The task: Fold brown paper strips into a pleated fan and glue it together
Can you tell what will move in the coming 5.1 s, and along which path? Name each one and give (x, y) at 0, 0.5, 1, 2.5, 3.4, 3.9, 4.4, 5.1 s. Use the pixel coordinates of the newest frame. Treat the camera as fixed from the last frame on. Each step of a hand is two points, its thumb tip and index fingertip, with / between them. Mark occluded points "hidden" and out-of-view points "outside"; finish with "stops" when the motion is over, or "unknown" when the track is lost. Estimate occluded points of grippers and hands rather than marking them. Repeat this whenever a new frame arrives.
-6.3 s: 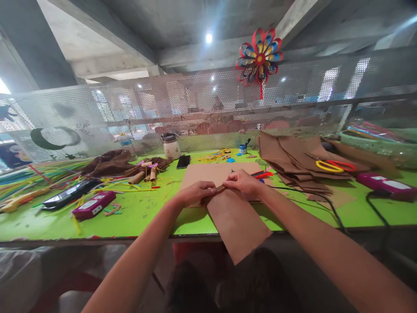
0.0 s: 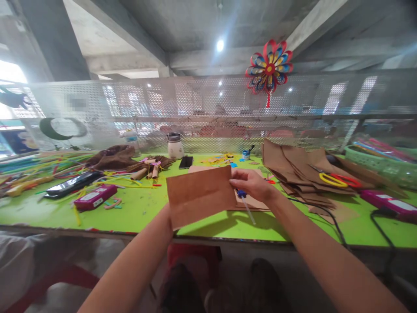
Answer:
brown paper strip: (201, 197) (215, 235) (205, 228) (216, 229) (220, 224) (218, 223) (221, 226) (225, 228)
right hand: (231, 186)/(230, 185) (221, 195)/(222, 199) (221, 200)/(219, 202) (228, 203)/(220, 204) (223, 193)/(219, 193) (226, 193)/(218, 191) (221, 192)/(228, 198) (225, 193)/(230, 194)

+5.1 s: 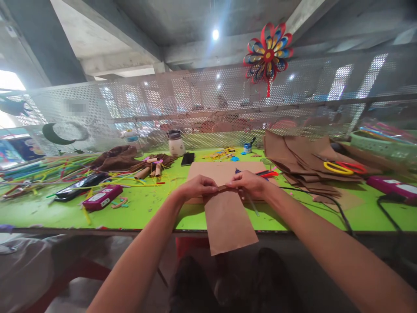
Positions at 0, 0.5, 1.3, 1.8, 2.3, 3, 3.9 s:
brown paper strip: (229, 221) (230, 214) (219, 201) (215, 224) (218, 216) (221, 209) (222, 217)
left hand: (219, 191)/(218, 195) (215, 186)/(210, 192) (222, 194)/(228, 198) (218, 187)/(219, 187) (213, 193)/(212, 192) (217, 194)/(217, 193) (206, 195)/(216, 195)
right hand: (227, 187)/(232, 188) (229, 181)/(234, 183) (229, 188)/(226, 190) (223, 192)/(222, 196) (225, 194)/(221, 193) (225, 193)/(223, 194) (235, 197)/(225, 196)

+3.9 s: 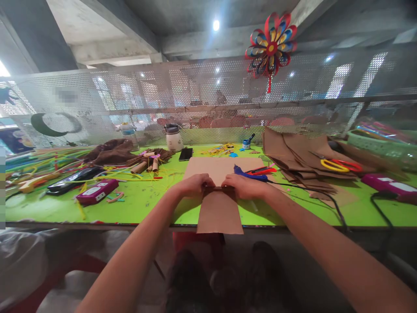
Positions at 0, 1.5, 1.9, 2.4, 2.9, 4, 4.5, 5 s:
brown paper strip: (220, 212) (221, 211) (222, 213) (225, 208) (224, 209) (228, 206) (218, 218) (210, 205)
left hand: (204, 191)/(214, 191) (216, 184)/(216, 188) (219, 183)/(219, 186) (216, 185)/(216, 187) (216, 186)/(217, 187) (215, 183)/(211, 189) (215, 187)/(218, 189) unknown
right hand: (233, 193)/(223, 191) (225, 183)/(217, 175) (221, 181)/(225, 187) (225, 181)/(224, 182) (224, 183)/(222, 186) (228, 177)/(234, 183) (231, 192)/(217, 179) (225, 185)/(224, 188)

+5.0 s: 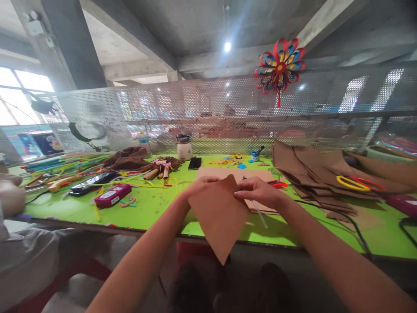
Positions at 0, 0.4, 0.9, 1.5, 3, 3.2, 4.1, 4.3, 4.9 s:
brown paper strip: (220, 216) (228, 227) (225, 222) (227, 222) (228, 219) (228, 219) (227, 215) (228, 219) (226, 224)

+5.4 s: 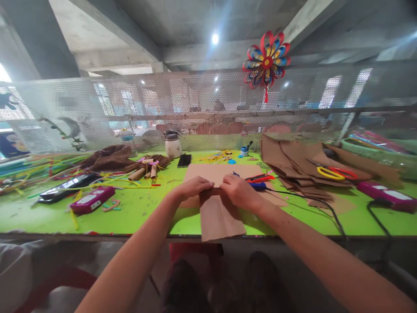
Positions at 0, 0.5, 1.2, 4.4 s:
brown paper strip: (220, 215) (221, 216) (224, 217) (211, 201)
left hand: (214, 184)/(209, 195) (215, 189)/(215, 197) (220, 189)/(220, 194) (205, 170)/(213, 173)

